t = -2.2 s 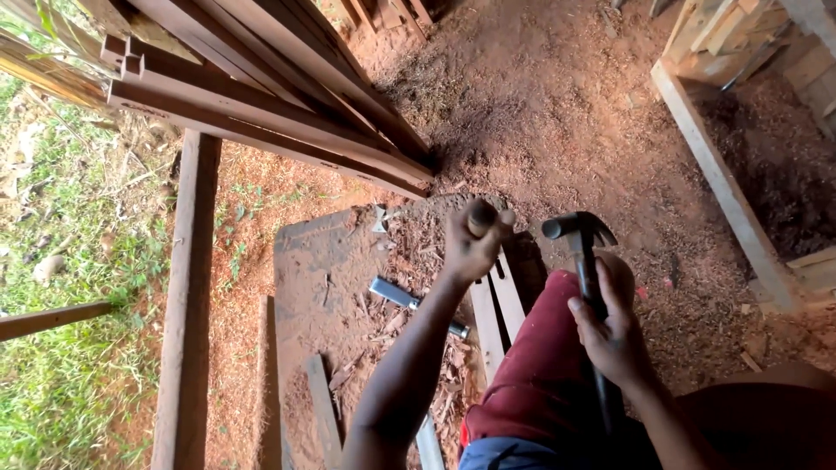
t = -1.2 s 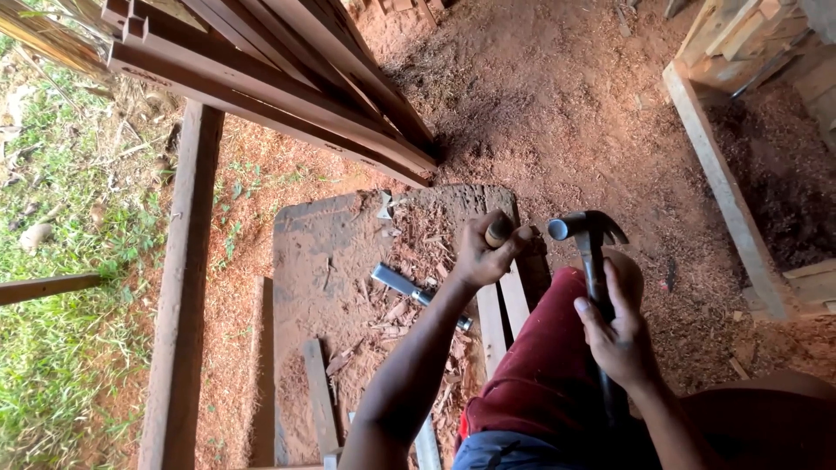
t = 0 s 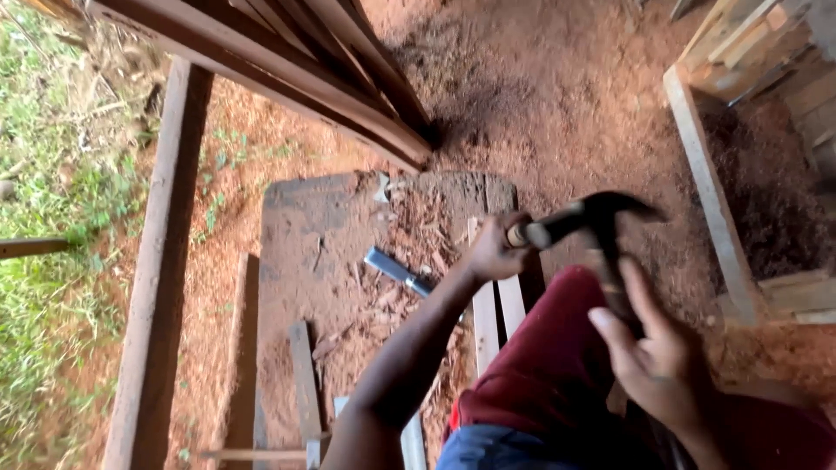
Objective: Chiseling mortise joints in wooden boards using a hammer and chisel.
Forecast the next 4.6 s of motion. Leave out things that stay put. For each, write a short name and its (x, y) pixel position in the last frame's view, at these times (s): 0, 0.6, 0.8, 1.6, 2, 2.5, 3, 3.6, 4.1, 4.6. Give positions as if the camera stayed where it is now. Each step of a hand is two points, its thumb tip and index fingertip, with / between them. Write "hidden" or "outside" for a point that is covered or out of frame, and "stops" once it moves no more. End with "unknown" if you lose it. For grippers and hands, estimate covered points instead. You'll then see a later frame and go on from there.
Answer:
black claw hammer: (614, 285) (575, 264) (590, 276) (609, 280) (607, 278) (608, 273) (607, 275) (612, 278) (610, 277) (617, 273)
narrow chisel with wooden handle: (511, 240) (474, 188) (499, 205) (391, 204) (449, 201) (475, 212) (467, 165) (432, 252) (425, 240) (449, 191)
left hand: (528, 245)/(526, 242) (497, 146)/(492, 156) (527, 177)/(514, 199) (415, 174)/(398, 165) (463, 172)/(452, 183) (490, 186)/(480, 195) (480, 106)/(482, 121) (461, 278)/(472, 264) (444, 238)/(444, 224) (459, 163)/(457, 182)
right hand: (601, 319)/(630, 261) (567, 295)/(583, 251) (579, 304)/(599, 262) (595, 303)/(616, 263) (594, 303)/(618, 261) (594, 299)/(618, 254) (593, 295)/(619, 256) (595, 302)/(621, 258) (595, 302)/(619, 256) (601, 297)/(626, 256)

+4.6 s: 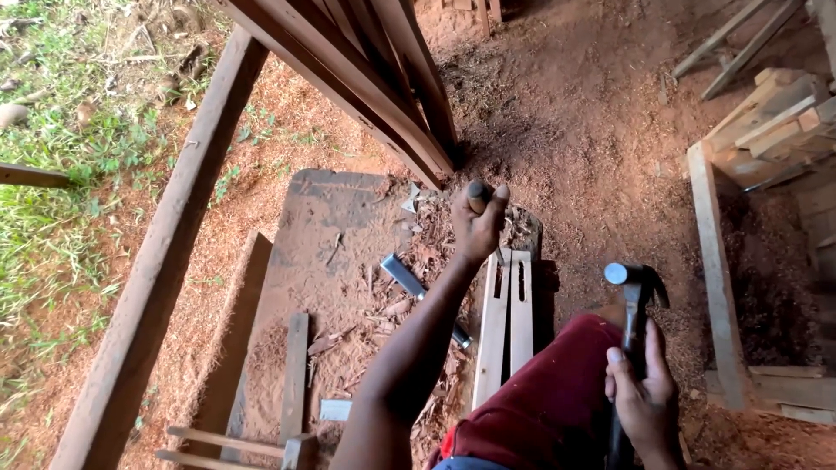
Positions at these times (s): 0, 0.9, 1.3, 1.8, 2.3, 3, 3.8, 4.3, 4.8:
black claw hammer: (634, 332) (549, 270) (731, 203) (613, 316) (612, 323) (615, 312) (741, 116) (597, 310) (613, 319)
narrow chisel with wooden handle: (486, 217) (496, 246) (513, 223) (520, 232) (532, 256) (515, 228) (507, 222) (505, 331) (510, 209)
left hand: (503, 191)/(495, 208) (520, 212)/(518, 220) (538, 207)/(526, 216) (539, 214)/(532, 227) (553, 252)/(532, 264) (547, 218)/(524, 234) (537, 200)/(520, 212) (529, 320)/(515, 331) (537, 176)/(529, 181)
right hand: (615, 352)/(645, 316) (556, 285)/(546, 232) (671, 247)/(651, 245) (597, 341)/(625, 301) (596, 348)/(625, 309) (594, 337)/(628, 294) (683, 158)/(744, 84) (584, 337)/(602, 287) (596, 344)/(627, 303)

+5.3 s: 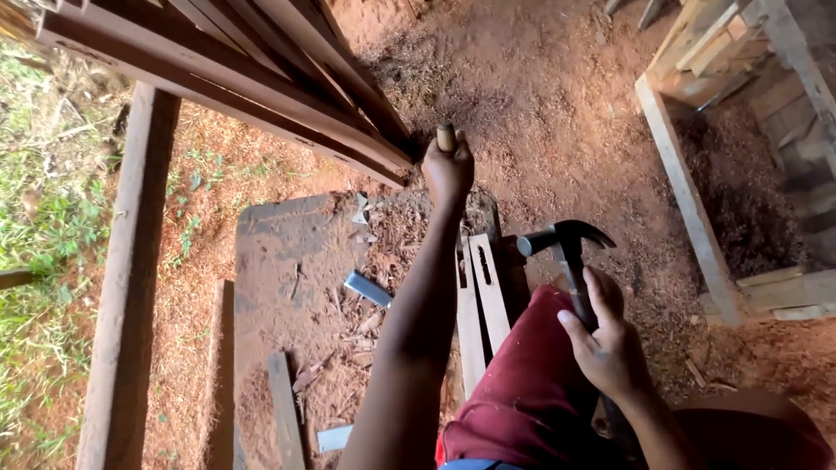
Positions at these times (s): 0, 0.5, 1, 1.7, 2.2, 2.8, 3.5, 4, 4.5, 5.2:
narrow chisel with wooden handle: (451, 180) (455, 197) (424, 210) (457, 175) (454, 207) (400, 268) (391, 275) stops
wide chisel with black handle: (384, 299) (384, 299) (384, 299) (384, 299) (384, 299) (384, 299) (390, 315) (382, 228) (490, 243) (489, 248)
left hand: (461, 132)/(461, 146) (450, 129)/(451, 157) (436, 178)/(440, 197) (467, 147)/(464, 156) (431, 176)/(449, 202) (428, 284)/(445, 273) (407, 331)/(421, 309) (416, 215)/(397, 198) (501, 247)/(508, 201) (509, 250)/(501, 249)

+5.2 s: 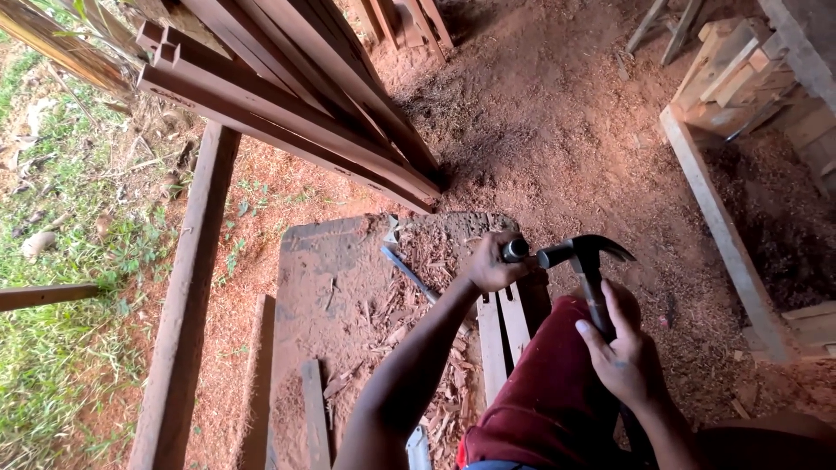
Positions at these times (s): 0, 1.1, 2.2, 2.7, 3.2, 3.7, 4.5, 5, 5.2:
black claw hammer: (596, 299) (600, 298) (541, 296) (597, 294) (624, 288) (583, 295) (596, 295) (598, 280) (582, 289)
wide chisel with black handle: (509, 255) (494, 237) (478, 292) (498, 230) (494, 260) (484, 269) (476, 259) (484, 263) (487, 262)
left hand: (530, 263)/(523, 262) (515, 243)/(509, 242) (503, 276)/(492, 283) (529, 224)/(513, 232) (514, 262)/(500, 265) (504, 265)/(494, 276) (498, 250)/(481, 264) (503, 250)/(494, 260) (505, 253)/(500, 256)
right hand: (582, 326)/(604, 281) (586, 324)/(609, 280) (542, 314)/(543, 268) (584, 315)/(601, 275) (586, 310)/(617, 269) (574, 323)/(586, 283) (587, 322)/(603, 280) (587, 315)/(613, 261) (570, 310)/(579, 276)

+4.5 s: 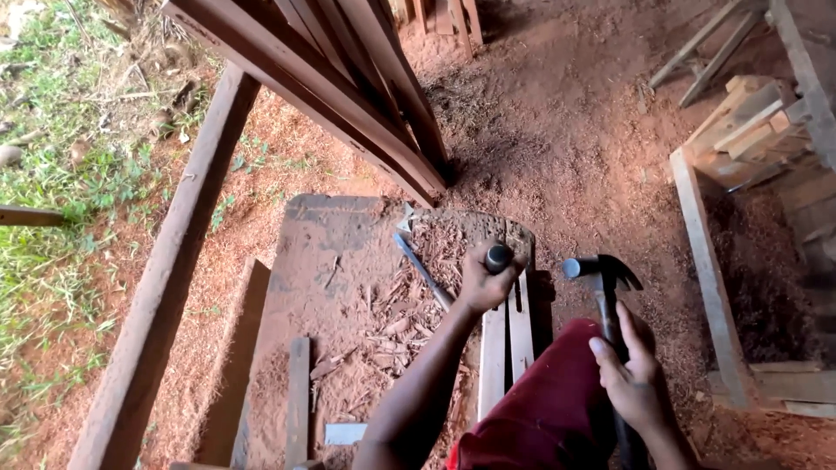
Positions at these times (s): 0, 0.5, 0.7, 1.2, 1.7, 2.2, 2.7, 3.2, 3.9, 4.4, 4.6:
black claw hammer: (609, 319) (629, 307) (616, 314) (543, 312) (602, 321) (660, 294) (565, 299) (620, 324) (639, 297) (550, 295) (590, 319)
wide chisel with black handle: (498, 264) (500, 267) (502, 265) (491, 284) (474, 256) (501, 254) (503, 278) (479, 256) (504, 247) (502, 249) (472, 290)
left hand: (524, 259)/(502, 269) (524, 259)/(511, 267) (525, 261)/(516, 264) (529, 275)/(532, 272) (504, 248)/(488, 260) (532, 249)/(512, 259) (520, 273)/(509, 276) (510, 251)/(491, 261) (528, 243)/(516, 250) (519, 256)/(512, 254) (501, 281)/(492, 281)
right hand: (597, 343)/(617, 305) (612, 339)/(647, 291) (597, 333)/(616, 301) (546, 336)/(548, 291) (592, 347)/(611, 305) (642, 327)/(671, 293) (562, 326)/(571, 284) (607, 346)/(631, 309) (629, 325)/(656, 292) (550, 326)/(557, 283) (581, 350)/(594, 305)

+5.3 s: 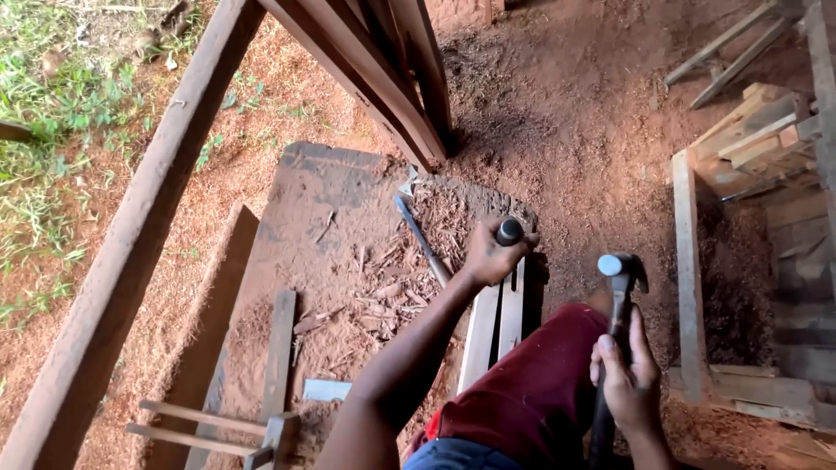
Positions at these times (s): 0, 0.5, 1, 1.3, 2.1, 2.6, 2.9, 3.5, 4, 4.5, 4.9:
black claw hammer: (618, 326) (756, 319) (579, 310) (596, 313) (602, 314) (594, 317) (599, 321) (746, 356) (618, 345) (597, 302) (592, 308)
narrow chisel with wooden handle: (427, 245) (427, 245) (427, 245) (427, 245) (424, 253) (462, 229) (490, 250) (504, 275) (498, 275) (516, 215) (509, 289)
wide chisel with black handle: (507, 238) (508, 260) (503, 263) (460, 187) (393, 327) stops
left hand: (538, 238)/(520, 248) (534, 263)/(512, 269) (527, 262)/(511, 259) (495, 172)/(484, 184) (433, 300)/(460, 288) (493, 227)/(484, 206) (519, 243)/(510, 242) (538, 277)/(508, 286) (531, 278)/(512, 279) (548, 187)/(537, 205) (540, 296)/(518, 297)
right hand: (606, 339)/(635, 302) (726, 333)/(750, 303) (568, 332)/(587, 289) (581, 328)/(593, 297) (588, 329)/(598, 304) (579, 333)/(596, 295) (585, 341)/(605, 300) (700, 364)/(708, 344) (591, 369)/(621, 319) (583, 327)/(608, 287) (579, 333)/(604, 293)

